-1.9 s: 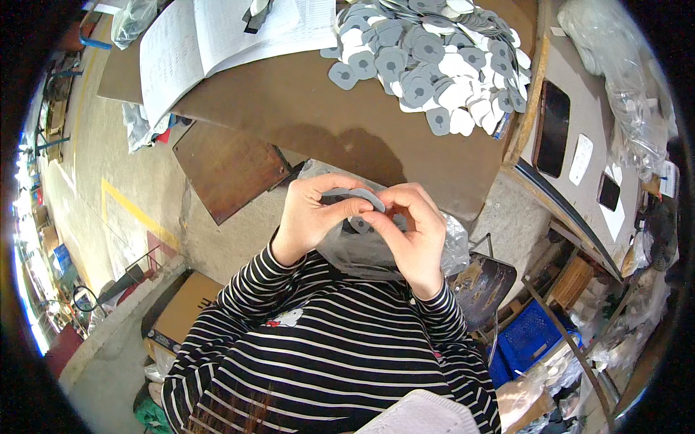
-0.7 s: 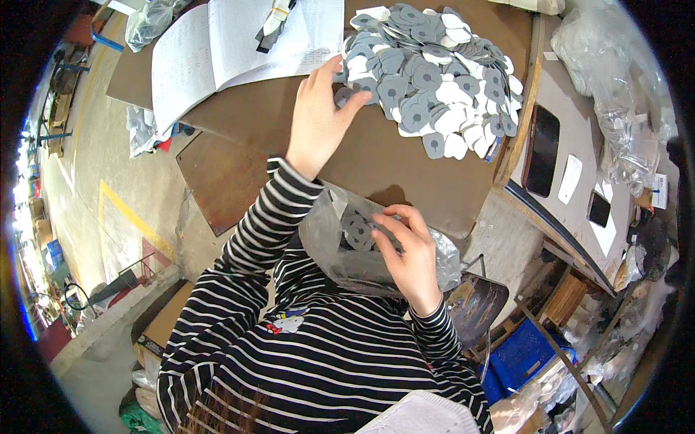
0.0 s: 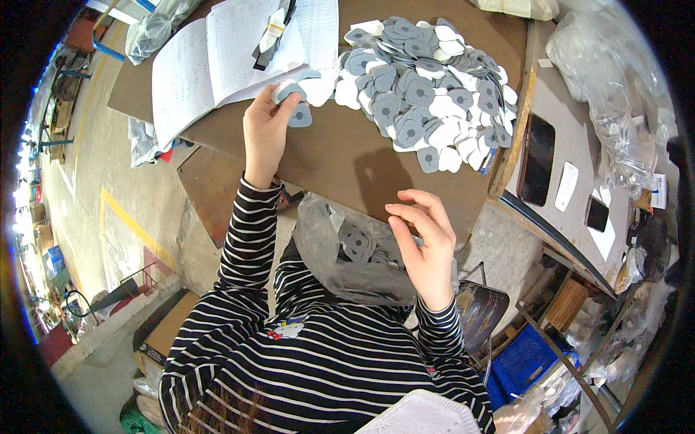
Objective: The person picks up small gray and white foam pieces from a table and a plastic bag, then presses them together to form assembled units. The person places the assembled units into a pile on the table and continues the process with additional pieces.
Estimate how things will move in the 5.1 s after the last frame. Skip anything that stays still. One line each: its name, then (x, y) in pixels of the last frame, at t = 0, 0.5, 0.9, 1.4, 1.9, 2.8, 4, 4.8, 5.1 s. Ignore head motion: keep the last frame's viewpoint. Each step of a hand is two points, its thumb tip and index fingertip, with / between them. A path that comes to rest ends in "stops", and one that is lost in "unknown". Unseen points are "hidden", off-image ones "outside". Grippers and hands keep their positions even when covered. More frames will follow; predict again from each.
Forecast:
small bunch of gray and white foam pieces: (298, 89) (297, 87) (349, 174) (346, 171) (355, 208) (314, 164) hidden hidden hidden
white and gray foam piece: (300, 115) (292, 139) (292, 139) (292, 139) (292, 139) (292, 139) hidden hidden hidden
gray foam piece: (428, 159) (428, 159) (428, 159) (428, 159) (428, 159) (428, 159) (437, 154) (434, 178) (454, 192)
left hand: (296, 94)/(293, 88) (291, 90)/(289, 82) (356, 182)/(358, 170) (347, 182)/(348, 168) (364, 217)/(373, 203) (308, 162)/(309, 159) (376, 233)/(382, 208) (423, 178)/(423, 170) (373, 147)/(370, 139)
right hand: (395, 220)/(391, 208) (387, 206)/(383, 190) (371, 185)/(384, 180) (375, 232)/(376, 222) (380, 218)/(386, 210) (372, 243)/(378, 236) (441, 165)/(452, 149) (432, 187)/(440, 170) (451, 196)/(453, 181)

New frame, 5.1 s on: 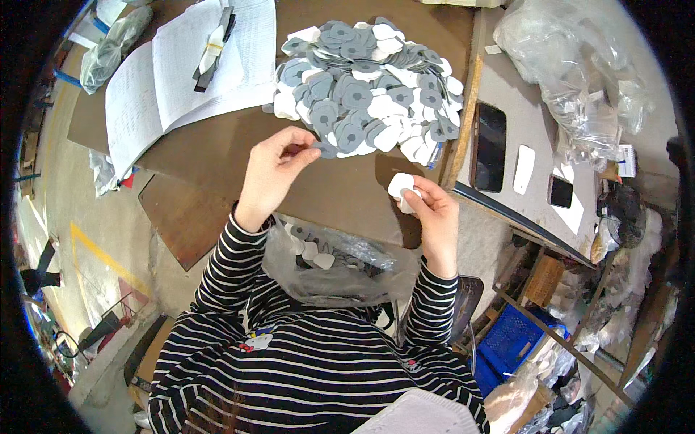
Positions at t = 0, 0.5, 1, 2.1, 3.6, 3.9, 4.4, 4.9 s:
few gray foam pieces: hidden hidden (316, 146) (294, 207) (348, 186) (328, 201) (295, 215) (309, 226)
white and gray foam piece: hidden hidden hidden hidden (364, 179) (350, 193) (338, 213) hidden
left hand: (317, 155)/(314, 148) (328, 140)/(324, 132) (324, 154)/(321, 143) (289, 211)/(294, 202) (338, 168)/(354, 152) (334, 203)/(344, 179) (297, 214)/(309, 195) (314, 233)/(322, 214)
right hand: (402, 194)/(403, 178) (331, 252)/(329, 230) (354, 220)/(354, 200) (356, 216)/(359, 202) (368, 184)/(369, 162) (354, 196)/(357, 179) (340, 219)/(343, 200) (330, 231)/(332, 225)

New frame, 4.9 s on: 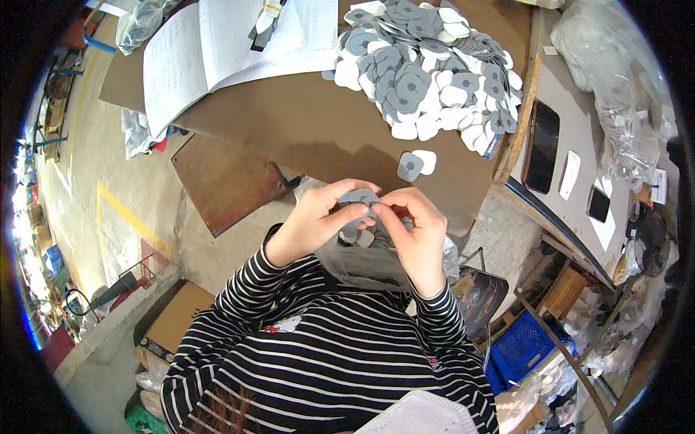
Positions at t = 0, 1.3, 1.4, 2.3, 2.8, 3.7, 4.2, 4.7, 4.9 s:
few gray foam pieces: (358, 202) (367, 209) (360, 202) (334, 179) (353, 161) (347, 179) hidden hidden hidden
pair of gray and white foam pieces: (416, 165) (416, 165) (416, 165) (416, 165) (414, 172) (435, 142) hidden hidden hidden
left hand: (363, 210)/(373, 191) (365, 210)/(375, 174) (363, 201)/(368, 170) (328, 165)/(338, 146) (345, 163)/(352, 150) (341, 181)/(342, 172) (338, 207)/(347, 191) (371, 124)/(368, 100) (379, 125)/(370, 98)
right hand: (380, 210)/(384, 203) (391, 203)/(395, 191) (415, 197)/(420, 188) (421, 180)/(431, 161) (416, 178)/(422, 161) (440, 153)/(442, 141) (431, 197)/(434, 177) (394, 123)/(395, 90) (398, 139)/(399, 106)

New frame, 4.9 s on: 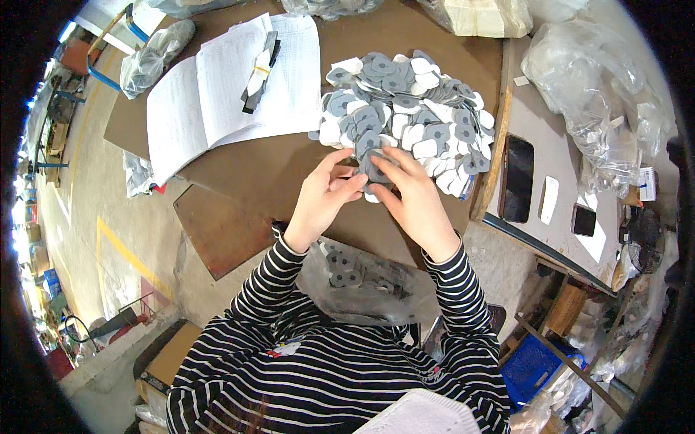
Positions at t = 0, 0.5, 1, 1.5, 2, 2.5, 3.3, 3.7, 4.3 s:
handful of gray and white foam pieces: (372, 166) (369, 186) (366, 168) (374, 209) (359, 221) (320, 210) (350, 260) (322, 235) (358, 240)
left hand: (361, 178)/(353, 153) (365, 188)/(358, 162) (356, 167)/(365, 152) (380, 220)/(393, 186) (375, 230)/(382, 208) (326, 215)/(338, 189) (361, 267)/(377, 258) (332, 237)/(346, 215) (357, 225)/(379, 226)
right hand: (379, 190)/(378, 159) (395, 211)/(396, 176) (372, 199)/(387, 157) (382, 223)/(383, 212) (392, 224)/(397, 214) (369, 280)/(369, 269) (376, 240)/(372, 232) (370, 275)/(366, 261) (366, 247)/(377, 237)

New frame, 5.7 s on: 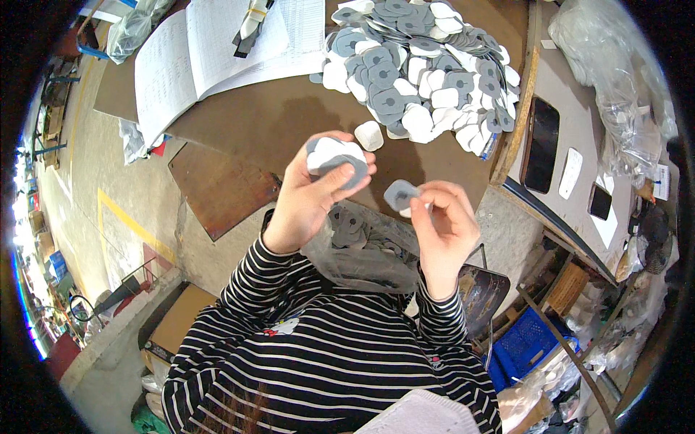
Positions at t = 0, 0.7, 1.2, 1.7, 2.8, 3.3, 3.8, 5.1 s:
handful of gray and white foam pieces: (337, 162) (348, 173) (353, 176) (359, 185) (363, 182) (345, 168) (373, 199) hidden
left hand: (348, 164)/(348, 136) (356, 178)/(358, 146) (362, 179)/(361, 148) (373, 193)/(367, 164) (363, 188)/(369, 172) (348, 170)/(350, 161) (376, 201)/(384, 182) (367, 146)/(363, 120)
right hand: (412, 202)/(419, 197) (387, 197)/(395, 195) (379, 197)/(392, 195) (380, 219)/(391, 199) (405, 196)/(405, 187) (384, 224)/(387, 217) (396, 201)/(401, 194) (372, 246)/(376, 226)

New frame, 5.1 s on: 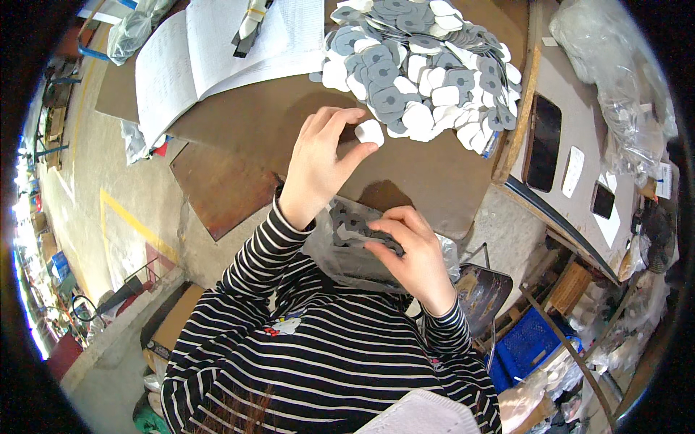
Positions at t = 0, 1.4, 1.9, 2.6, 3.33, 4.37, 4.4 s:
small bunch of white foam pieces: hidden (365, 174) (355, 185) (361, 181) (375, 184) (360, 156) (359, 158)
left hand: (368, 144)/(363, 119) (370, 173)/(380, 160) (358, 187)/(376, 163) (360, 182)/(363, 150) (375, 190)/(383, 172) (346, 155)/(354, 142) (348, 156)/(356, 143)
right hand: (373, 245)/(377, 226) (408, 184)/(407, 166) (392, 208)/(400, 171) (393, 223)/(397, 195) (398, 196)/(401, 185) (427, 127)/(431, 112) (436, 131)/(440, 116)

